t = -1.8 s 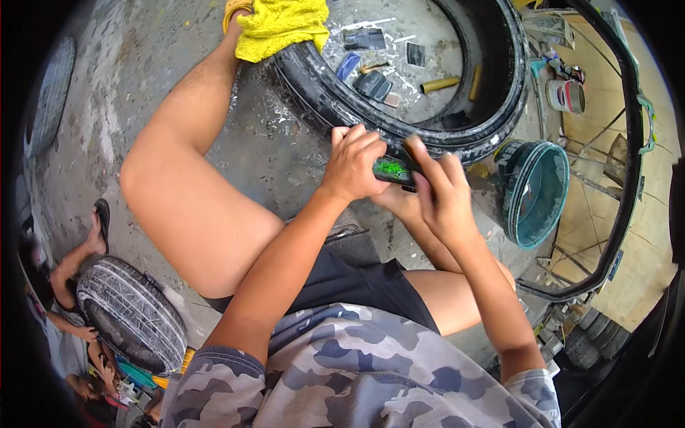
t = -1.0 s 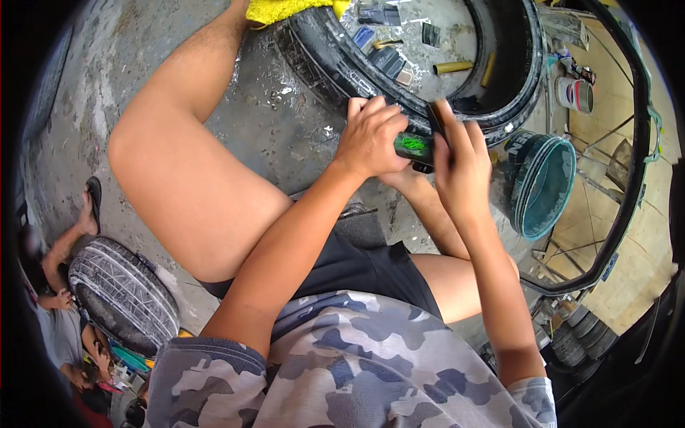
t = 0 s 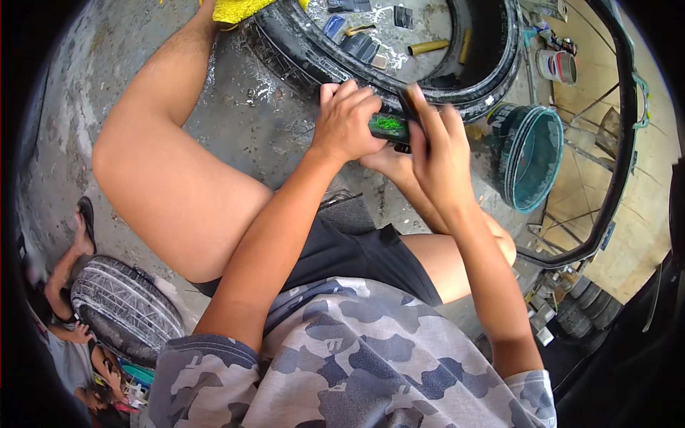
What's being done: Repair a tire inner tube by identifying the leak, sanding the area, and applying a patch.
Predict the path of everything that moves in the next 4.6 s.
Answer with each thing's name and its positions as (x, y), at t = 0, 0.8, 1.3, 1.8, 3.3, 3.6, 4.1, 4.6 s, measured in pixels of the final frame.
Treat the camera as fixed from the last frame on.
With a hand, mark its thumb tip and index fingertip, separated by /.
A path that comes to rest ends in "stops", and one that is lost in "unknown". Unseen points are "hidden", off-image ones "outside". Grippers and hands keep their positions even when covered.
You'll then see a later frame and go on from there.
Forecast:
curved black part with green markings: (391, 127) (390, 127) (402, 132) (409, 132) (395, 134) (405, 128) (396, 128) (405, 128)
wooden sanding block: (412, 107) (413, 109) (449, 155) (456, 148) (411, 90) (418, 77) (401, 82) (434, 139)
black sandpaper sheet: (409, 109) (410, 111) (446, 159) (452, 150) (408, 92) (415, 79) (397, 84) (431, 143)
left hand: (387, 129)/(377, 116) (387, 128)/(378, 115) (391, 134)/(380, 119) (393, 135)/(382, 119) (389, 132)/(376, 120) (397, 129)/(386, 116) (400, 131)/(388, 114) (403, 130)/(389, 117)
right hand: (423, 133)/(422, 91) (424, 134)/(425, 96) (449, 163)/(453, 133) (454, 157)/(459, 122) (425, 116)/(419, 78) (434, 107)/(430, 70) (420, 110)/(412, 72) (444, 149)/(440, 113)

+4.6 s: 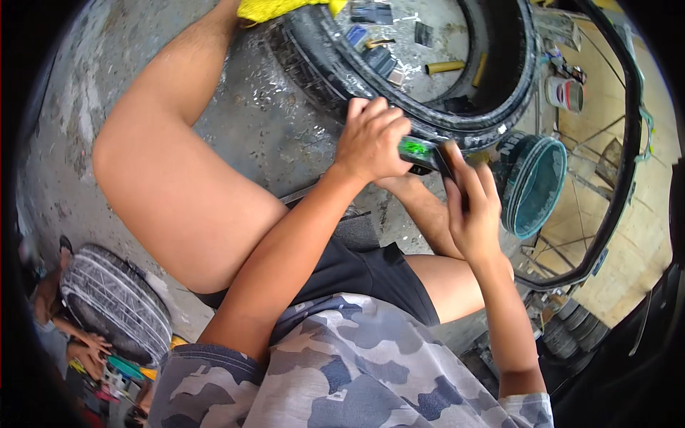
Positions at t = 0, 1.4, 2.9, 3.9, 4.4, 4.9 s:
curved black part with green markings: (417, 151) (420, 148) (426, 136) (406, 133) (466, 101) (481, 13)
wooden sanding block: (447, 166) (445, 125) (564, 203) (502, 168) (488, 168) (489, 166)
black sandpaper sheet: (444, 169) (441, 126) (559, 202) (498, 164) (484, 171) (501, 175)
left hand: (416, 152)/(403, 138) (415, 152)/(409, 137) (409, 135)/(405, 120) (385, 151)/(370, 124) (427, 116)/(412, 89) (468, 37)/(441, 11)
right hand: (456, 176)/(456, 141) (446, 146)/(451, 108) (557, 210)/(574, 194) (507, 155)/(504, 154) (483, 155)/(490, 150) (479, 164)/(486, 158)

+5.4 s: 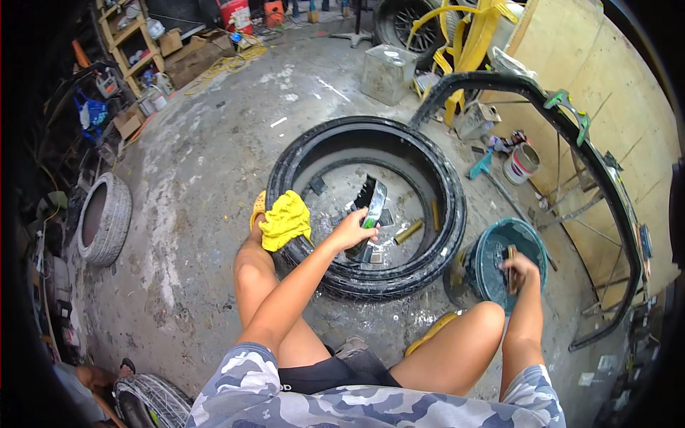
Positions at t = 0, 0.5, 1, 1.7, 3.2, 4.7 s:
curved black part with green markings: (375, 209) (392, 217) (388, 217) (368, 231) (382, 217) (368, 225)
wooden sanding block: (512, 269) (415, 208) (511, 250) (493, 264) (428, 229) (436, 233)
black sandpaper sheet: (507, 270) (417, 218) (508, 260) (488, 266) (422, 232) (391, 215)
left hand: (375, 231)/(375, 221) (391, 239)/(394, 228) (391, 243)/(394, 229) (390, 218)/(390, 212) (383, 238)/(380, 222) (382, 219)/(376, 219)
right hand: (498, 266)/(499, 257) (414, 208)/(418, 201) (504, 247)/(512, 238) (497, 264)/(498, 257) (429, 237)/(429, 201) (428, 215)/(445, 209)

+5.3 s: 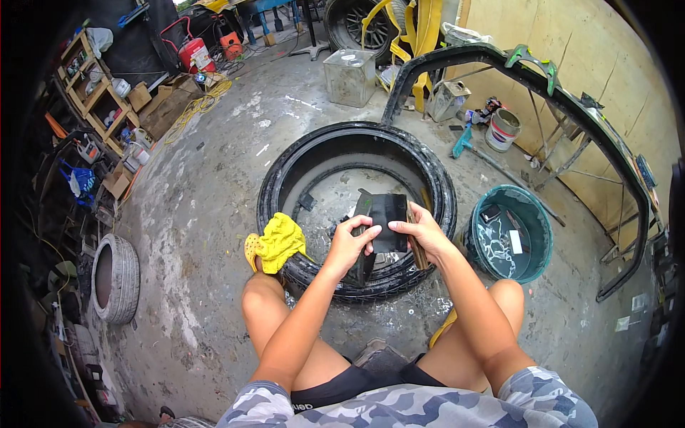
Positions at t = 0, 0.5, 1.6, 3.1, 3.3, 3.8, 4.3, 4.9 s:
curved black part with green markings: (364, 238) (354, 249) (367, 239) (359, 247) (356, 242) (361, 249) stops
wooden sanding block: (416, 238) (521, 212) (426, 212) (412, 226) (408, 228) (407, 219) (407, 218) (423, 203)
black sandpaper sheet: (389, 221) (507, 211) (403, 212) (380, 204) (376, 205) (376, 197) (366, 198) (398, 188)
left hand: (380, 227)/(376, 226) (358, 215)/(362, 217) (373, 206)/(374, 202) (373, 211)/(372, 217) (372, 211)/(370, 214) (376, 214)/(375, 216) (369, 212)/(368, 217) (370, 212)/(369, 212)
right hand: (391, 224)/(394, 209) (506, 210)/(508, 198) (409, 211)/(407, 197) (386, 213)/(391, 201) (383, 219)/(389, 209) (384, 208)/(393, 198) (383, 206)/(390, 198) (406, 185)/(411, 182)

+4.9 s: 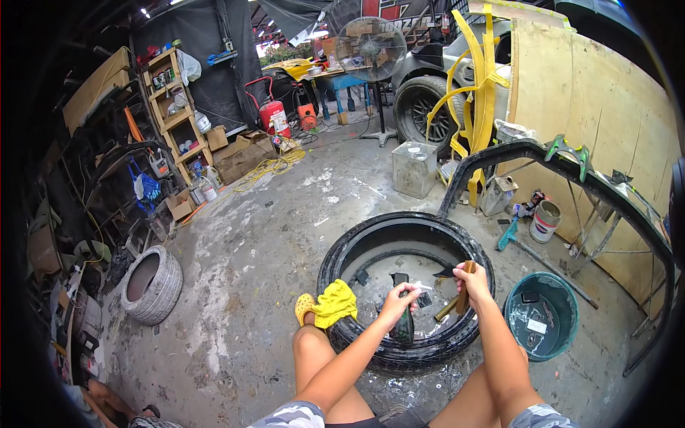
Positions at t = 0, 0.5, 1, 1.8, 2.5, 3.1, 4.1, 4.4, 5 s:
wooden sanding block: (466, 287) (460, 288) (457, 295) (446, 300) (435, 278) (430, 286) (452, 291) (444, 296) (436, 308)
black sandpaper sheet: (446, 273) (450, 280) (429, 297) (416, 292) (416, 292) (422, 295) (424, 298) (427, 303) (430, 302)
right hand: (453, 270)/(458, 268) (444, 275)/(448, 276) (439, 283)/(442, 283) (435, 293)/(439, 277) (430, 281)/(435, 263) (426, 288)/(430, 273) (445, 275)/(449, 265) (443, 273)/(438, 269) (437, 279)/(431, 283)

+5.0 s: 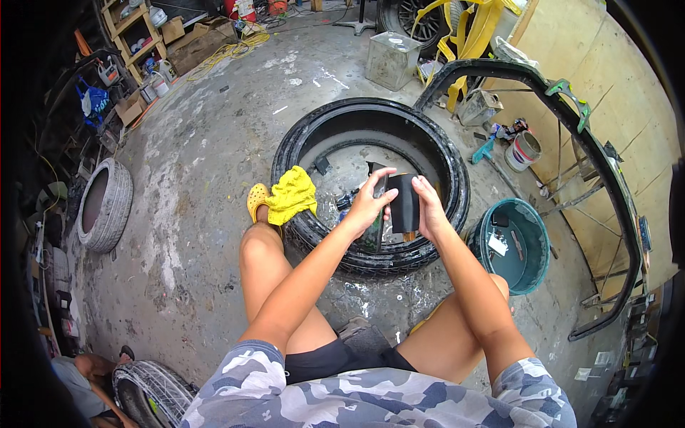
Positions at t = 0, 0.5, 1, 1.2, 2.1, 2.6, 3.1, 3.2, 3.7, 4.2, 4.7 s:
curved black part with green markings: (374, 225) (373, 229) (374, 226) (373, 226) (372, 220) (372, 222) (372, 220) (373, 221) (378, 219) (382, 184) (393, 185)
wooden sanding block: (410, 212) (407, 219) (406, 216) (405, 216) (408, 221) (405, 213) (399, 196) (400, 198) (404, 200) (435, 177) (442, 172)
black sandpaper sheet: (404, 203) (400, 207) (398, 205) (398, 206) (402, 212) (401, 205) (395, 194) (396, 196) (401, 200) (433, 179) (440, 174)
left hand: (398, 190)/(396, 175) (397, 196)/(395, 179) (394, 194)/(392, 178) (393, 195)/(392, 177) (394, 205)/(382, 173) (390, 190)/(385, 179) (389, 192)/(386, 185) (389, 194)/(386, 186) (393, 199)/(387, 183) (389, 205)/(375, 169) (392, 209)/(387, 177)
right hand: (415, 177)/(407, 181) (403, 187)/(396, 184) (402, 185)/(397, 184) (401, 186)/(397, 184) (401, 194)/(390, 192) (393, 190)/(394, 184) (385, 204)/(391, 185) (384, 206)/(390, 187) (396, 214)/(395, 185) (430, 188)/(436, 162) (437, 182)/(443, 158)

